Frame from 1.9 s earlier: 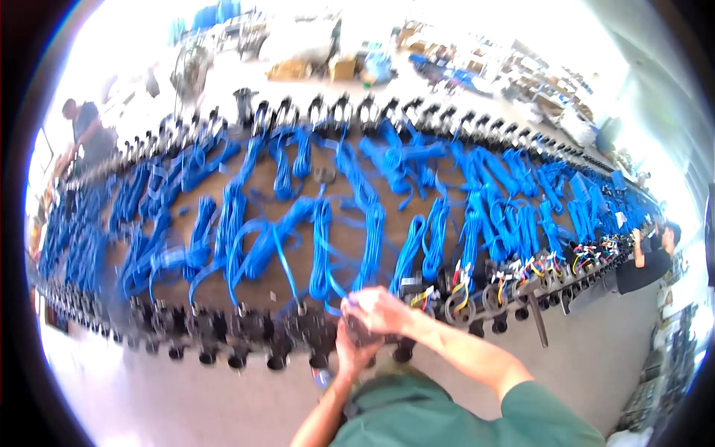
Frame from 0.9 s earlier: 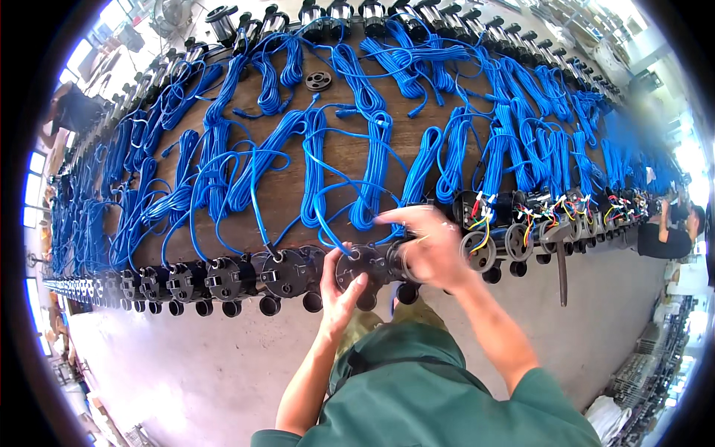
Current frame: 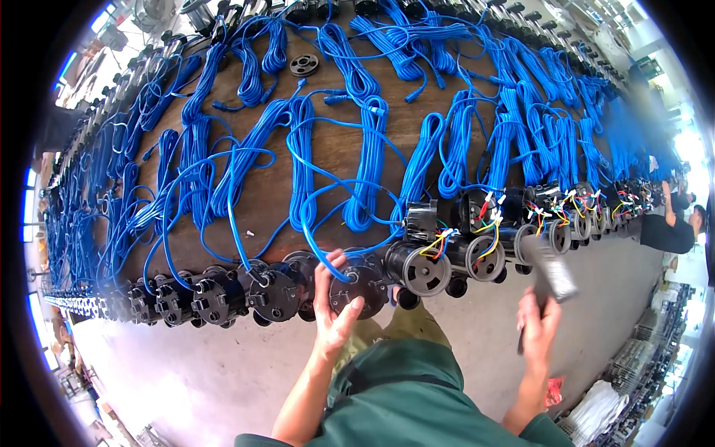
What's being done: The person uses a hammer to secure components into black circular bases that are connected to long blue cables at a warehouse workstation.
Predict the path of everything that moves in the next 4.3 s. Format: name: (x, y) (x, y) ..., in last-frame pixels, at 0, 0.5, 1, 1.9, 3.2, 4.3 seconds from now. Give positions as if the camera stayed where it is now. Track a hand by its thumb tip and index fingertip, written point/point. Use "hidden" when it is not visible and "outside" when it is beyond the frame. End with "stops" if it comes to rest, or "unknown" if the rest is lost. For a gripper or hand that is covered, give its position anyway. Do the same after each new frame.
steel hammer with dark handle: (545, 284) (426, 292) (380, 297) (395, 303) (460, 299) (465, 299)
left hand: (366, 302)/(342, 257) (374, 297)/(352, 257) (390, 299)/(353, 253) (383, 301)/(345, 256) (379, 299)/(372, 292) (382, 306)/(370, 293)
right hand: (527, 294)/(522, 299) (424, 314)/(435, 310) (386, 320)/(400, 312) (401, 331)/(409, 329) (439, 318)/(441, 328) (452, 319)/(455, 333)

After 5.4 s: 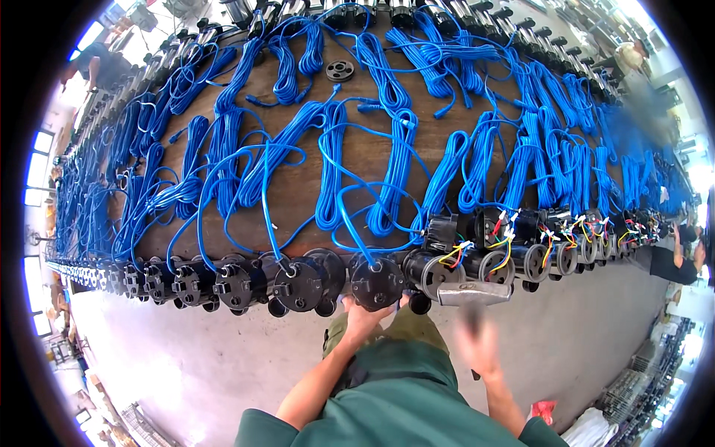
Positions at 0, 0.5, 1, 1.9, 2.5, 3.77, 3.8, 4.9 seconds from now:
steel hammer with dark handle: (474, 307) (455, 334) (465, 320) (392, 290) (563, 269) (573, 269) stops
black round cap with blue cable: (441, 231) (441, 231) (441, 231) (441, 231) (441, 231) (437, 228) (438, 230) (474, 231)
left hand: (394, 305)/(385, 290) (390, 310)/(382, 288) (386, 316)/(376, 298) (400, 288)/(363, 253) (449, 304)/(430, 285) (410, 235)/(410, 209) (409, 237)/(409, 211) (454, 251)/(491, 227)
right hand: (459, 328)/(460, 330) (442, 341)/(445, 327) (450, 330)/(456, 329) (393, 317)/(398, 328) (557, 284)/(559, 290) outside outside (467, 190)/(461, 218)

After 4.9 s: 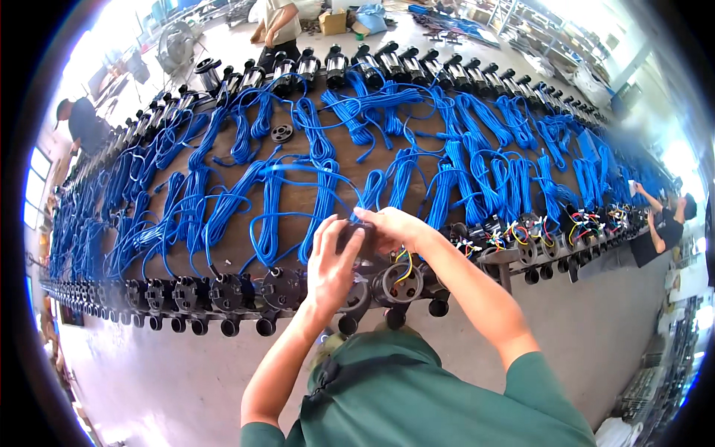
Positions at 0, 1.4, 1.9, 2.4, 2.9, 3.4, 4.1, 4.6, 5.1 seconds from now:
steel hammer with dark handle: (503, 268) (503, 268) (503, 268) (503, 268) (510, 275) (413, 310) (404, 300) (413, 295) (364, 306)
black round cap with blue cable: (356, 239) (355, 280) (344, 288) (345, 288) (344, 292) (344, 291) (347, 291) stops
left hand: (342, 258)/(361, 230) (362, 304)/(346, 288) (344, 316)/(326, 282) (350, 287)/(341, 266) (348, 294)/(343, 270) (350, 297)/(342, 268) (370, 320)/(341, 264) (372, 309)/(346, 265) (371, 311)/(346, 266)
right hand: (355, 209)/(362, 237) (362, 252)/(359, 249) (349, 271)/(343, 262) (425, 252)/(427, 241) (505, 291)/(510, 308) (406, 329)/(416, 329) (396, 324)/(395, 311) (397, 318)/(403, 314) (362, 322)/(374, 318)

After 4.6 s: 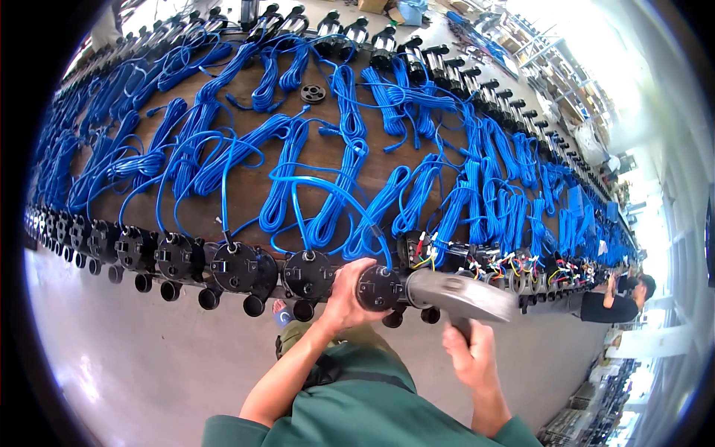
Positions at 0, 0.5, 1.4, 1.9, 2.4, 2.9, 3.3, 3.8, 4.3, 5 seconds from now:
steel hammer with dark handle: (460, 310) (398, 309) (385, 305) (423, 305) (443, 314) (464, 304) (477, 305) (446, 318) (433, 317) (438, 327)
black round cap with blue cable: (378, 288) (372, 287) (370, 289) (359, 295) (344, 305) (340, 305) (344, 301) (346, 296) stops
left hand: (386, 309)/(373, 260) (384, 311)/(371, 261) (377, 313)/(365, 262) (361, 333)/(331, 291) (357, 320)/(352, 306) (350, 322)/(343, 306) (354, 322)/(348, 306) (363, 322)/(353, 306) (364, 319)/(357, 304) (361, 324)/(349, 310)
right hand: (440, 329)/(439, 324) (392, 325)/(400, 322) (382, 323)/(396, 323) (419, 326)/(425, 327) (439, 330)/(429, 348) (452, 320)/(444, 340) (463, 321)/(454, 339) (433, 337)/(438, 354) (424, 337)/(428, 350) (425, 346)/(430, 357)

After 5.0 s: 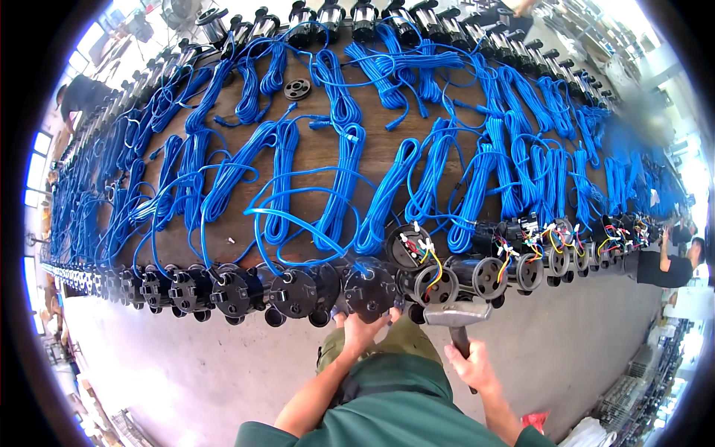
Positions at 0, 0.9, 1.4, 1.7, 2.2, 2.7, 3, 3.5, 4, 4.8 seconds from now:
steel hammer with dark handle: (458, 327) (417, 365) (411, 368) (421, 356) (419, 368) (416, 364) (423, 357) (410, 326) (406, 315) (557, 269)
left hand: (387, 320)/(375, 306) (387, 322)/(374, 301) (379, 315)/(379, 300) (385, 314)/(376, 302) (382, 311)/(372, 299) (386, 319)/(378, 308) (377, 339)/(348, 309) (395, 302)/(359, 261) (395, 308)/(361, 264) (426, 267)/(428, 241)
right hand: (445, 347)/(453, 357) (418, 351)/(431, 355) (416, 348)/(430, 354) (424, 350)/(434, 352) (417, 348)/(424, 346) (419, 360)/(427, 361) (427, 364)/(435, 364) (404, 364)/(415, 363) (406, 347)/(404, 357) (554, 279)/(547, 289)

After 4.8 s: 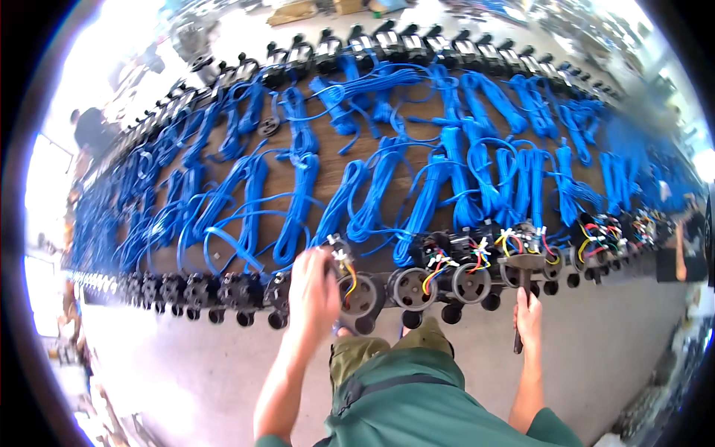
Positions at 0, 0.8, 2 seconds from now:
black round cap with blue cable: (335, 257) (371, 256) (392, 268)
left hand: (331, 274)/(329, 251) (361, 275)/(360, 246) (370, 302)/(363, 290)
right hand: (520, 288)/(515, 300) (359, 225)/(360, 236) (386, 232)/(382, 233)

